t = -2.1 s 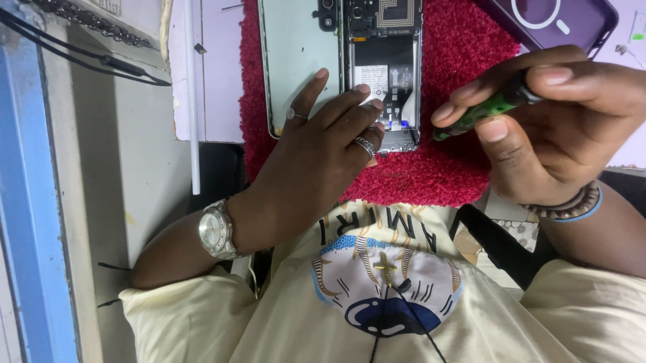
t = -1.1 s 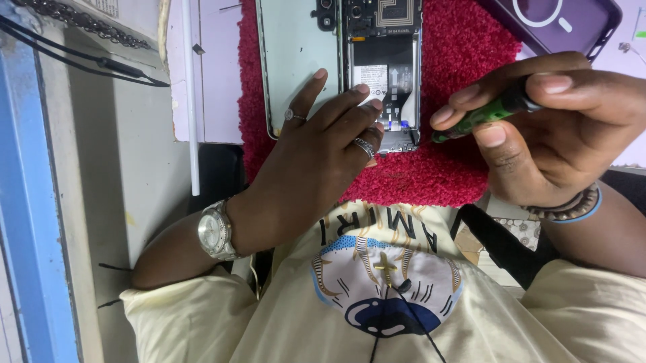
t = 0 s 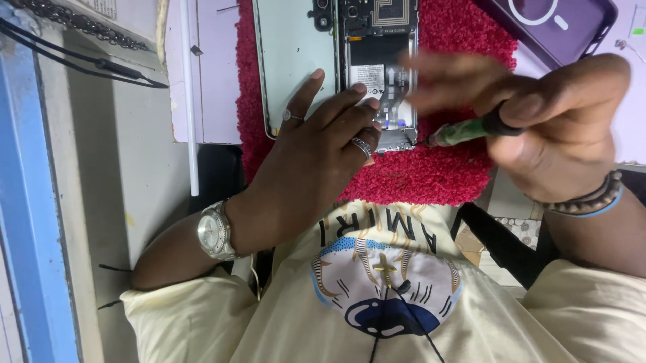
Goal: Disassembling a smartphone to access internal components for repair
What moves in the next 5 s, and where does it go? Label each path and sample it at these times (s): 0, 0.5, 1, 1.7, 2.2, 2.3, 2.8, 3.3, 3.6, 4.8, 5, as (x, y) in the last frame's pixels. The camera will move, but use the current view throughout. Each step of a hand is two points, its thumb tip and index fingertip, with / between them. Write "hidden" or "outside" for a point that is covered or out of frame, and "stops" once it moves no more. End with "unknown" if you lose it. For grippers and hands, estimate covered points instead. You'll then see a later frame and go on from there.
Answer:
green and black screwdriver: (464, 131) (475, 122) (434, 144) (406, 142) (385, 99) (351, 87) (332, 73) (446, 110) (437, 105) (409, 124) (409, 104)
left hand: (361, 152)/(367, 140) (363, 152)/(370, 138) (356, 153)/(371, 134) (342, 144)/(369, 118) (328, 131)/(311, 40) (292, 98)/(279, 30) (245, 117)/(276, 38) (346, 145)/(340, 144) (345, 136)/(341, 133) (348, 138)/(352, 126) (348, 138)/(357, 119)
right hand: (493, 152)/(539, 105) (484, 136)/(555, 99) (427, 161)/(420, 137) (406, 157)/(421, 152) (370, 132)/(380, 127) (338, 111)/(354, 110) (311, 102)/(322, 90) (440, 111)/(459, 100) (426, 98)/(450, 96) (399, 153)/(474, 111) (419, 118)/(480, 77)

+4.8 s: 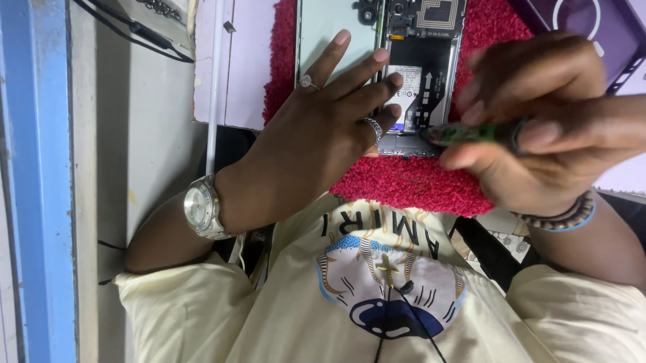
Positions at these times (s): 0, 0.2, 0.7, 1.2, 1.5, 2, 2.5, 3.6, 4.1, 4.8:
green and black screwdriver: (472, 134) (476, 113) (465, 110) (474, 136) (459, 129) (448, 137) (466, 133) (505, 128) (466, 112) (460, 123)
left hand: (380, 138)/(384, 126) (380, 138)/(391, 120) (377, 139)/(388, 117) (390, 171)/(379, 132) (386, 164)/(383, 130) (388, 163)/(387, 126) (398, 162)/(375, 142) (405, 134)/(390, 145) (407, 128)/(397, 139) (373, 111)/(359, 124)
right hand: (452, 162)/(553, 130) (483, 129)/(564, 96) (482, 124)/(551, 74) (447, 153)/(540, 116) (429, 166)/(531, 105) (468, 167)/(502, 135) (471, 155)/(525, 127) (523, 131)/(599, 116) (466, 120)/(511, 90) (458, 132)/(509, 110)

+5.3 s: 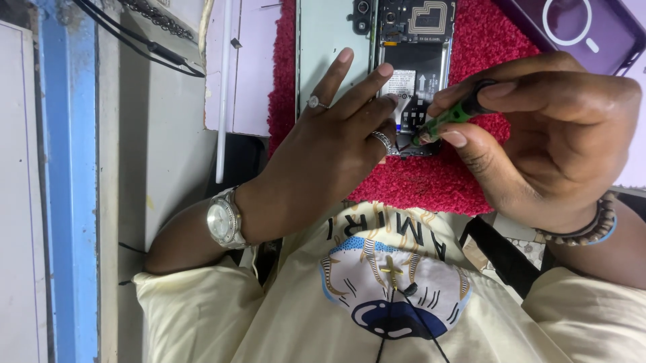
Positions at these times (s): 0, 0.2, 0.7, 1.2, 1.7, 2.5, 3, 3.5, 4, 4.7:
green and black screwdriver: (449, 118) (448, 119) (448, 116) (435, 157) (447, 145) (439, 142) (457, 147) (448, 146) (443, 149) (490, 145)
left hand: (386, 148)/(371, 146) (384, 147)/(363, 154) (382, 146)/(364, 152) (374, 140)/(379, 143) (378, 143)/(365, 148) (391, 154)/(379, 160) (390, 150)/(378, 163) (392, 151)/(388, 157) (391, 154)/(382, 160) (377, 154)/(368, 160)
right hand: (447, 126)/(495, 101) (447, 127)/(495, 101) (448, 128)/(495, 102) (458, 166)/(458, 154) (441, 178)/(512, 129) (478, 171)/(491, 139) (471, 157)/(517, 133) (453, 174)/(509, 133) (470, 177)/(509, 143) (520, 150)/(582, 133)

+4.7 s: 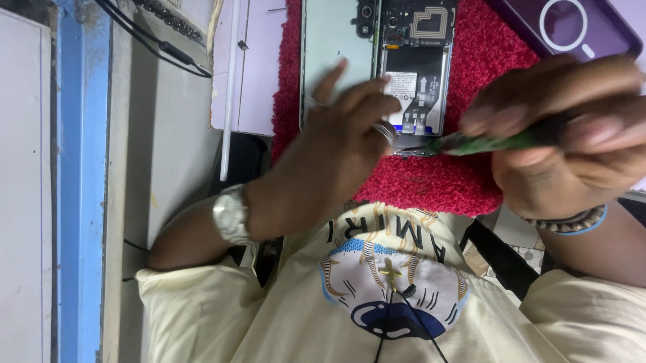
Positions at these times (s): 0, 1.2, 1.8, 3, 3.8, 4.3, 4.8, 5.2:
green and black screwdriver: (489, 142) (432, 120) (420, 123) (413, 127) (411, 129) (402, 131) (413, 118) (415, 125)
left hand: (378, 154)/(369, 159) (376, 136)/(366, 138) (373, 139)/(368, 137) (366, 133)/(374, 126) (347, 131)/(373, 78) (358, 138)/(355, 148) (361, 135)/(360, 143) (363, 136)/(352, 149)
right hand: (517, 146)/(575, 130) (455, 123)/(507, 106) (442, 132)/(469, 111) (414, 137)/(471, 109) (415, 167)/(471, 111) (426, 151)/(442, 129) (426, 136)/(470, 99) (412, 157)/(467, 115)

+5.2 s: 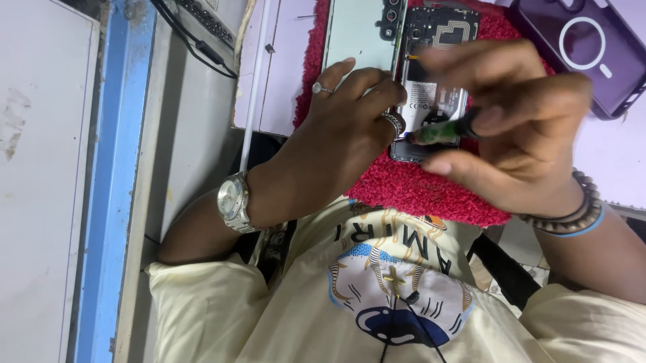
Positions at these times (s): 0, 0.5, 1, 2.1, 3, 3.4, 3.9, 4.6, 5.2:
green and black screwdriver: (442, 131) (446, 122) (464, 123) (437, 121) (439, 128) (446, 143) (437, 161) (434, 150) (433, 151)
left hand: (383, 141)/(371, 154) (380, 141)/(378, 152) (389, 141)/(384, 152) (387, 135)/(381, 141) (387, 125)/(377, 139) (389, 145)/(392, 147) (383, 137)/(399, 138) (380, 124)/(442, 124) (385, 140)/(395, 141)
right hand: (437, 162)/(496, 123) (448, 133)/(496, 116) (467, 131)/(546, 108) (437, 128)/(488, 92) (438, 132)/(489, 107) (414, 161)/(497, 122) (445, 172)/(475, 153) (450, 170)/(493, 132) (440, 180)/(497, 132)

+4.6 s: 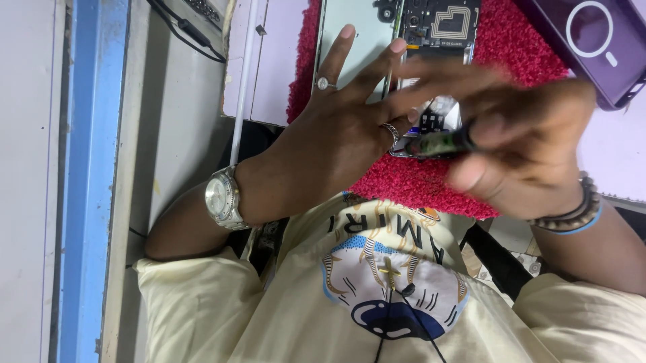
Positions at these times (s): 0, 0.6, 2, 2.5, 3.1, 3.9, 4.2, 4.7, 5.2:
green and black screwdriver: (441, 144) (440, 145) (484, 100) (557, 101) (559, 101) hidden hidden hidden (586, 130)
dark plastic phone speaker cover: (407, 148) (407, 148) (426, 157) (421, 156) (456, 125) (499, 86) (616, 47) (563, 86) (570, 66)
left hand: (380, 113)/(445, 114) (384, 130)/(395, 132) (395, 149)/(391, 148) (381, 111)/(384, 98) (393, 140)/(376, 152) (399, 119)/(389, 125) (392, 124)/(373, 143) (396, 140)/(387, 146) (390, 146)/(382, 151)
right hand: (456, 165)/(507, 125) (446, 176)/(512, 126) (505, 99)/(583, 65) (616, 97)/(602, 56) (631, 92)/(607, 44) (544, 84)/(533, 85) (570, 66)/(574, 59) (567, 70)/(569, 70) (534, 136)/(582, 90)

